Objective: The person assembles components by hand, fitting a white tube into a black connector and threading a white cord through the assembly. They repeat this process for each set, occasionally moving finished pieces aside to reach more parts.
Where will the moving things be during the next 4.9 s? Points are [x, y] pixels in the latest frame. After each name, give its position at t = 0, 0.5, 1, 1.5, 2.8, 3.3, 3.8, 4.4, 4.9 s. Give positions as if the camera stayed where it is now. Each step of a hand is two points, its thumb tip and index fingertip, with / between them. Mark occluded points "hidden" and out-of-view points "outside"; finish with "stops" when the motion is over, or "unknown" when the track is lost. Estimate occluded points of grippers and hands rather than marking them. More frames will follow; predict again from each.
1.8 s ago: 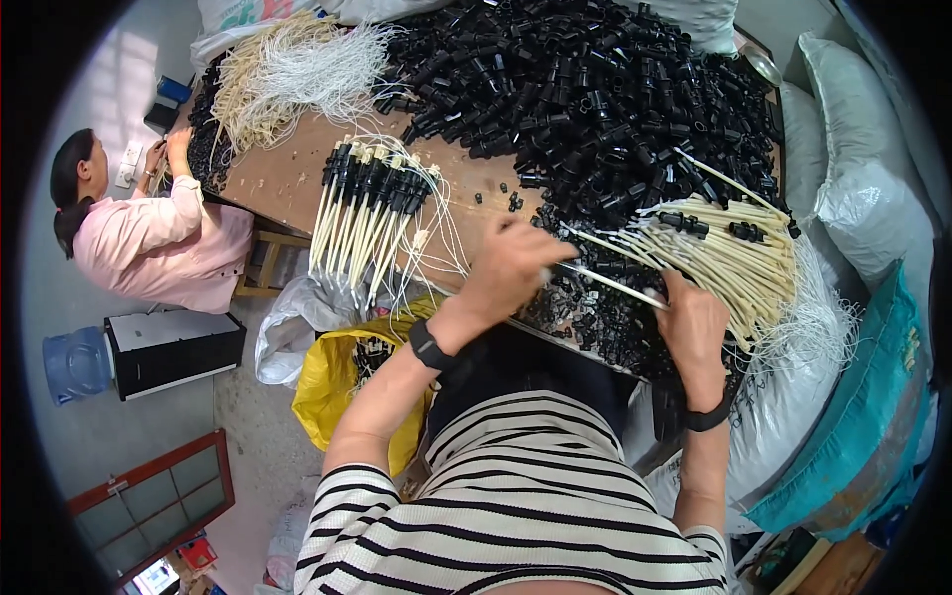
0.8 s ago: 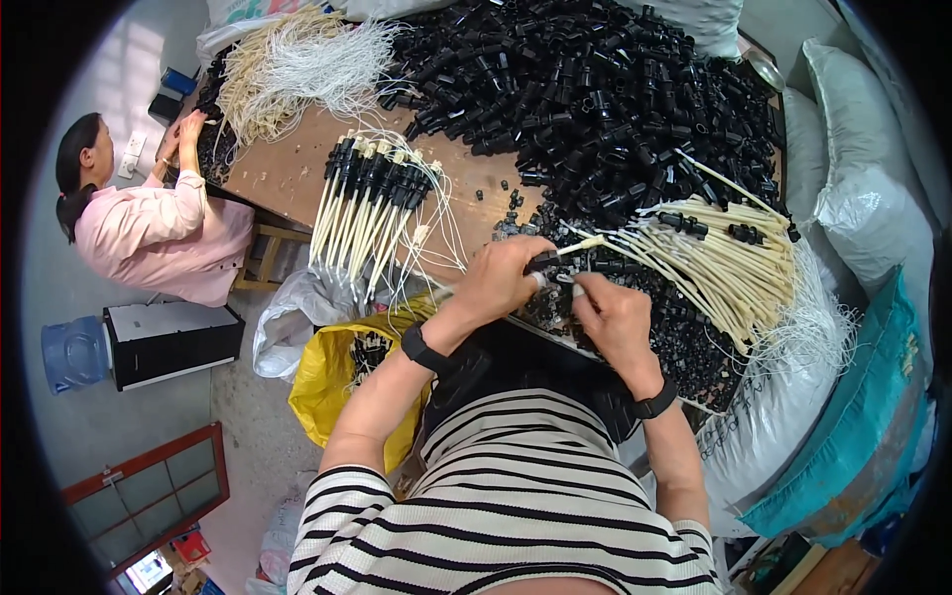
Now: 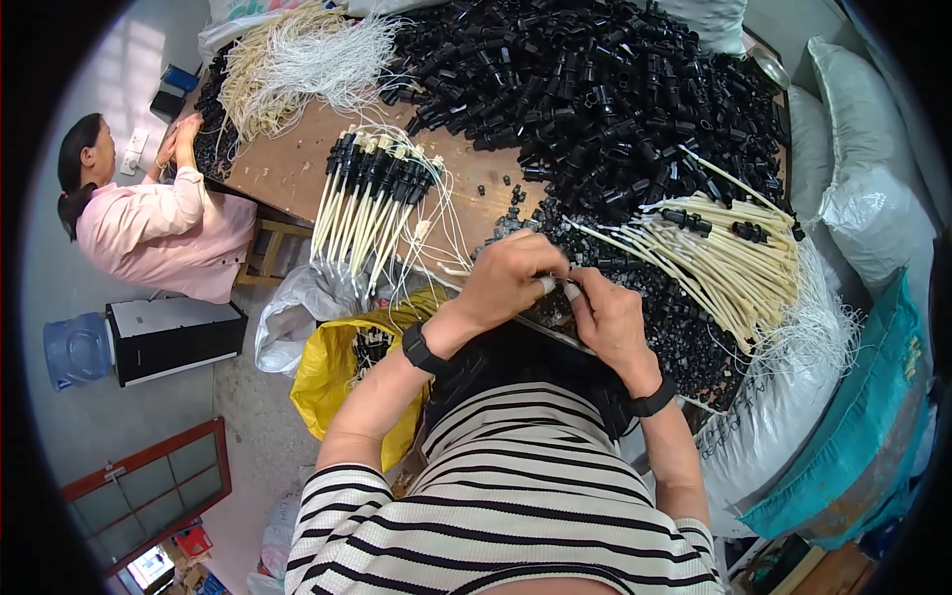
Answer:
cream tube with white cord: [535, 283] [538, 288] [542, 286] [548, 279] [505, 277] [372, 225] [407, 234] stops
black connector: [565, 281] [568, 289] [581, 288] [582, 285] [579, 286] [412, 183] [439, 207] stops
cream tube with white cord: hidden hidden hidden hidden hidden hidden [691, 291] [647, 283] [618, 283]
black connector: hidden hidden hidden hidden hidden hidden [543, 198] [549, 217] [566, 255]
left hand: [544, 282]/[564, 265] [490, 196]/[489, 186] [572, 278]/[590, 263] [562, 276]/[571, 263] [552, 291]/[566, 276] [417, 178]/[412, 148] [514, 198]/[540, 186] [542, 229]/[557, 203] [570, 259]/[591, 255]
right hand: [572, 290]/[570, 277] [584, 280]/[576, 275] [590, 282]/[578, 274] [577, 289]/[578, 274] [579, 295]/[582, 279] [574, 306]/[575, 280] [699, 305]/[705, 297] [645, 285]/[644, 261] [644, 299]/[648, 281]

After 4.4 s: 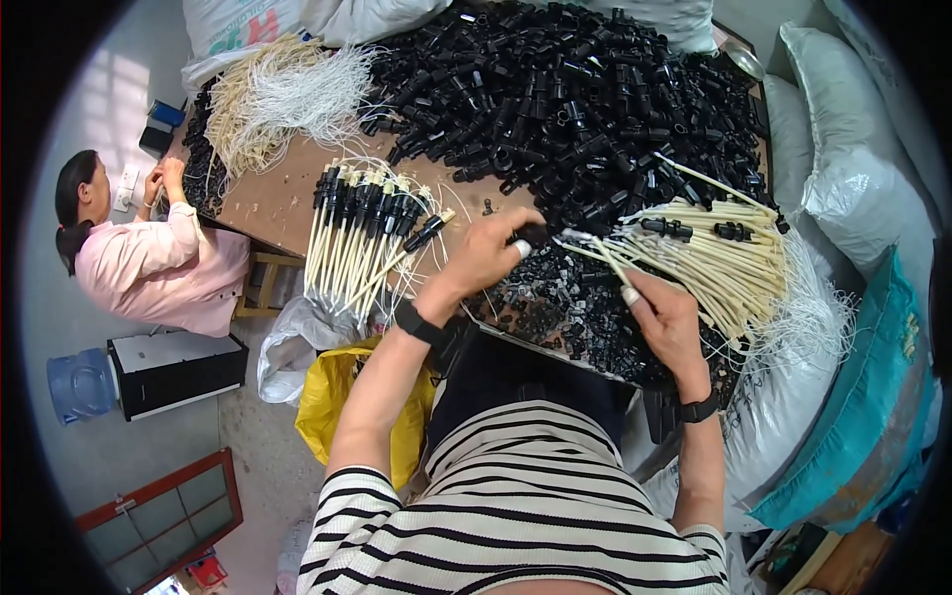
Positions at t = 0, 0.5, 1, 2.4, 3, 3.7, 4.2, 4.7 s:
cream tube with white cord: [631, 292] [602, 294] [517, 276] [523, 287] [521, 304] [517, 317] [536, 329] [545, 302]
black connector: [530, 235] [549, 272] [548, 261] [558, 274] [562, 295] [563, 310] [569, 320] [579, 299]
left hand: [524, 248]/[536, 221] [552, 275]/[572, 270] [543, 277]/[558, 247] [549, 288]/[561, 263] [544, 311]/[568, 289] [542, 309]/[549, 306] [534, 305]/[550, 297] [488, 226]/[498, 213]
right hand: [629, 294]/[626, 270] [631, 307]/[632, 289] [649, 288]/[647, 276] [579, 301]/[576, 292] [577, 307]/[574, 294] [565, 318]/[559, 300] [565, 311]/[561, 305] [586, 293]/[586, 292]

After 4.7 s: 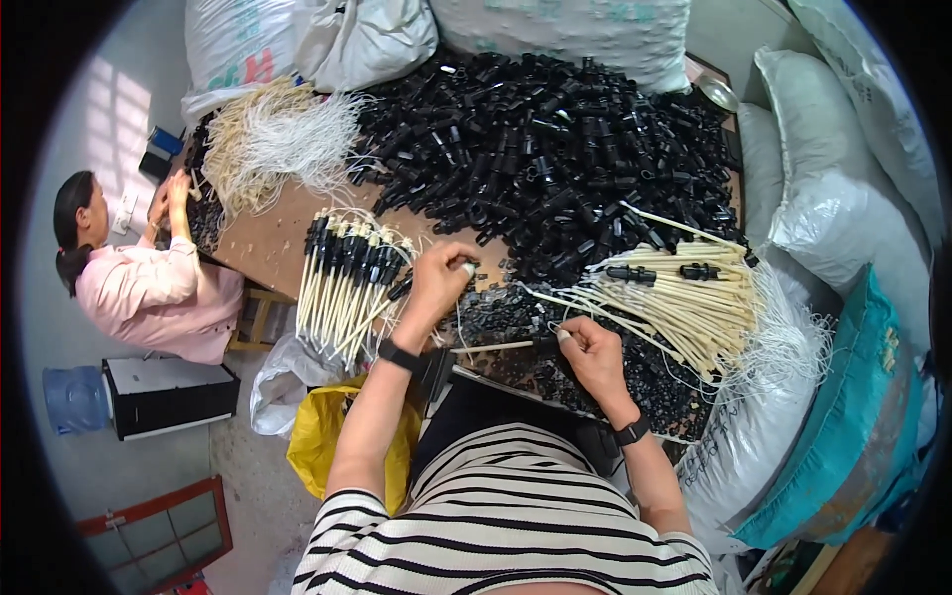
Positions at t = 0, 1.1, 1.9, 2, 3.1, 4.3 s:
cream tube with white cord: [521, 344] [506, 333] [519, 361] [519, 361] [377, 307] [377, 307]
black connector: [553, 341] [538, 331] [561, 355] [558, 351] [404, 281] [404, 281]
black connector: hidden hidden hidden hidden [449, 214] [507, 316]
left hand: [467, 272]/[476, 260] [532, 325]/[543, 305] [539, 363]/[559, 343] [540, 360]/[559, 340] [454, 245]/[456, 217] [506, 319]/[519, 311]
right hand: [559, 335]/[559, 334] [548, 333]/[549, 326] [581, 330]/[575, 322] [580, 332]/[574, 321] [599, 345]/[601, 330] [592, 352]/[585, 338]

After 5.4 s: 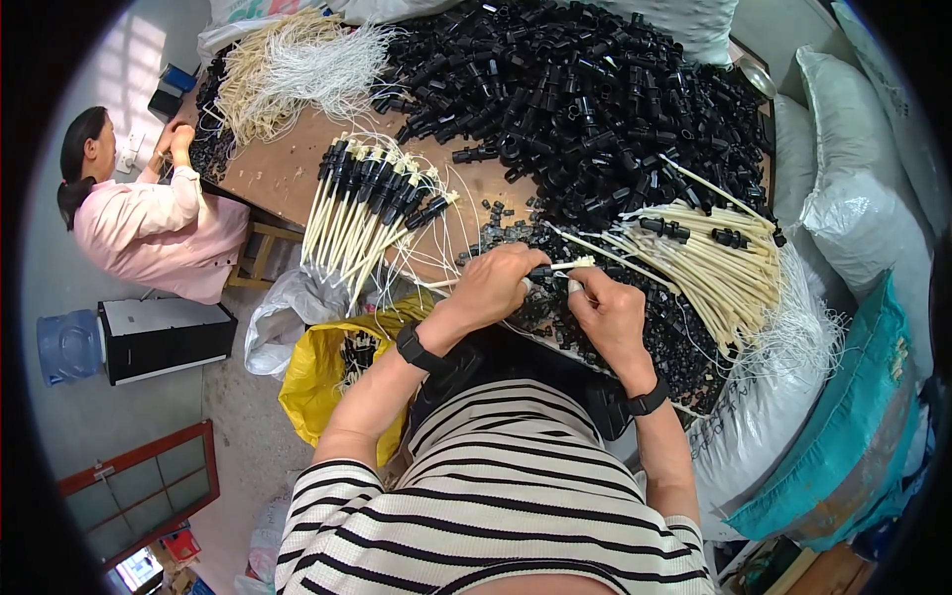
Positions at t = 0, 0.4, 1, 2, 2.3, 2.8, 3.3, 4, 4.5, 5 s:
cream tube with white cord: [509, 275] [510, 276] [515, 303] [525, 272] [528, 280] [525, 279] [505, 295] hidden hidden [394, 235]
black connector: [538, 271] [557, 278] [554, 303] [561, 264] [561, 274] [572, 279] [565, 292] hidden hidden [423, 209]
black connector: hidden hidden hidden hidden hidden hidden hidden [478, 157] [488, 183] [510, 221]
left hand: [515, 281]/[541, 261] [527, 289]/[557, 264] [538, 301]/[548, 297] [569, 266]/[573, 248] [558, 273]/[562, 259] [560, 296]/[581, 268] [544, 297]/[553, 281] [472, 168]/[485, 155] [491, 195]/[497, 172] [505, 233]/[523, 207]
right hand: [573, 285]/[572, 275] [572, 285]/[571, 272] [559, 302]/[555, 297] [575, 272]/[568, 265] [572, 276]/[571, 276] [599, 287]/[593, 268] [568, 298]/[578, 287] [637, 278]/[641, 273] [645, 276]/[650, 272] [669, 237]/[654, 233]

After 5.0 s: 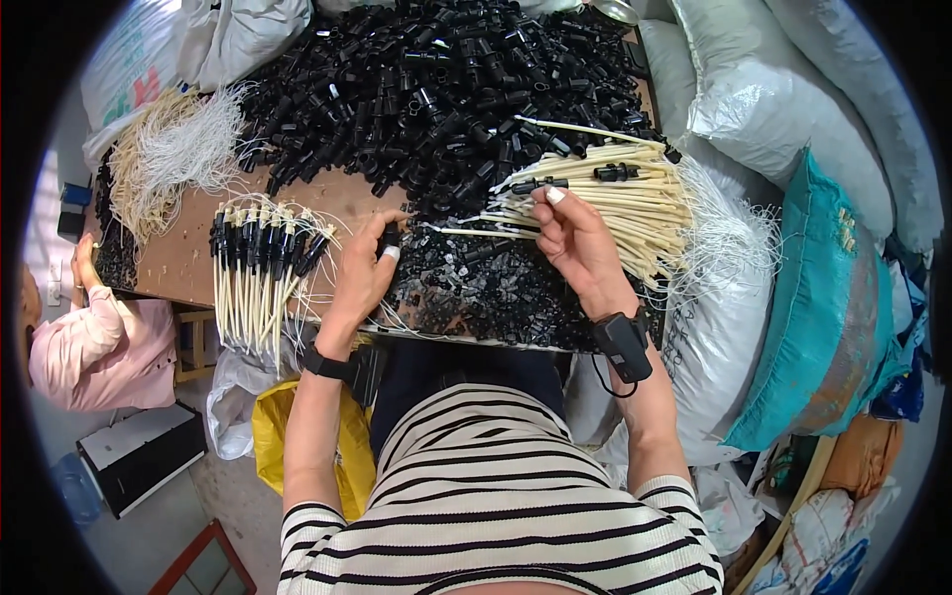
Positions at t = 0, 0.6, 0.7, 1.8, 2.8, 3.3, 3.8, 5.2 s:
cream tube with white cord: [513, 234] [528, 237] [532, 234] [535, 254] [492, 283] [470, 279] [395, 271] [442, 296]
black connector: [390, 235] [408, 246] [401, 249] [335, 234] [437, 272] [474, 276] [398, 264] [476, 286]
left hand: [389, 248]/[398, 217] [416, 256]/[423, 222] [412, 248]/[419, 222] [344, 243]/[336, 221] [423, 278]/[444, 255] [462, 283]/[480, 263] [407, 276]/[412, 265] [436, 297]/[441, 290]
right hand: [549, 194]/[532, 195] [566, 250]/[560, 237] [570, 246]/[569, 238] [543, 259]/[543, 247] [490, 286]/[490, 277] [531, 255]/[522, 233] [505, 282]/[518, 279] [458, 294]/[451, 282]

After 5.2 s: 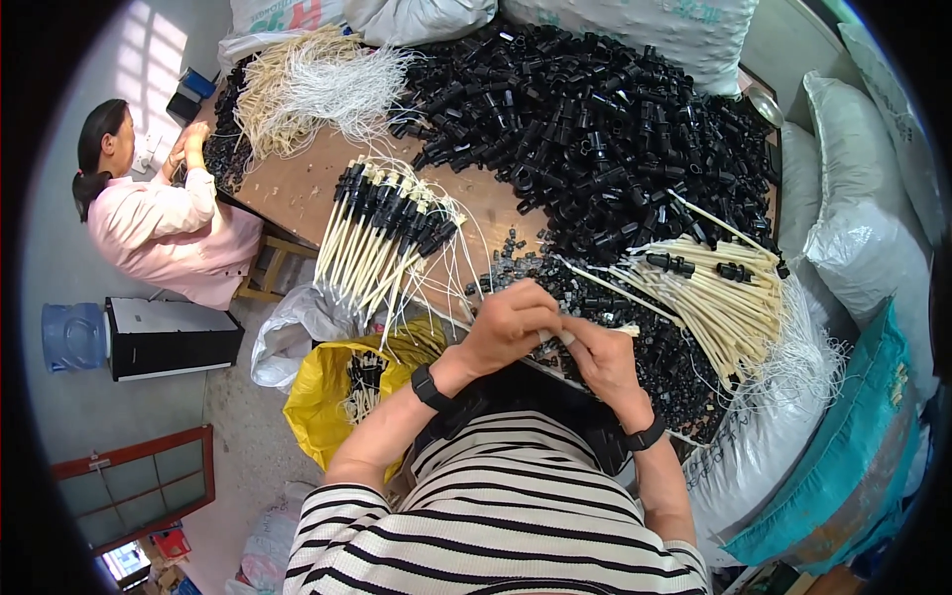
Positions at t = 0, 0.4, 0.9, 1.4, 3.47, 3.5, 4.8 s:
cream tube with white cord: [553, 329] [557, 329] [555, 333] [549, 314] [553, 306] [544, 287] [375, 228]
black connector: [583, 330] [575, 330] [573, 333] [575, 318] [557, 314] [528, 287] [378, 205]
left hand: [544, 327]/[553, 323] [464, 263]/[474, 241] [469, 262]/[477, 245] [547, 309]/[560, 280] [526, 308]/[536, 302] [511, 293]/[521, 285] [368, 234]/[357, 199]
right hand: [563, 331]/[561, 318] [584, 324]/[580, 322] [583, 327]/[578, 325] [565, 310]/[563, 313] [570, 326]/[575, 316] [580, 314]/[584, 305] [456, 337]/[451, 312]

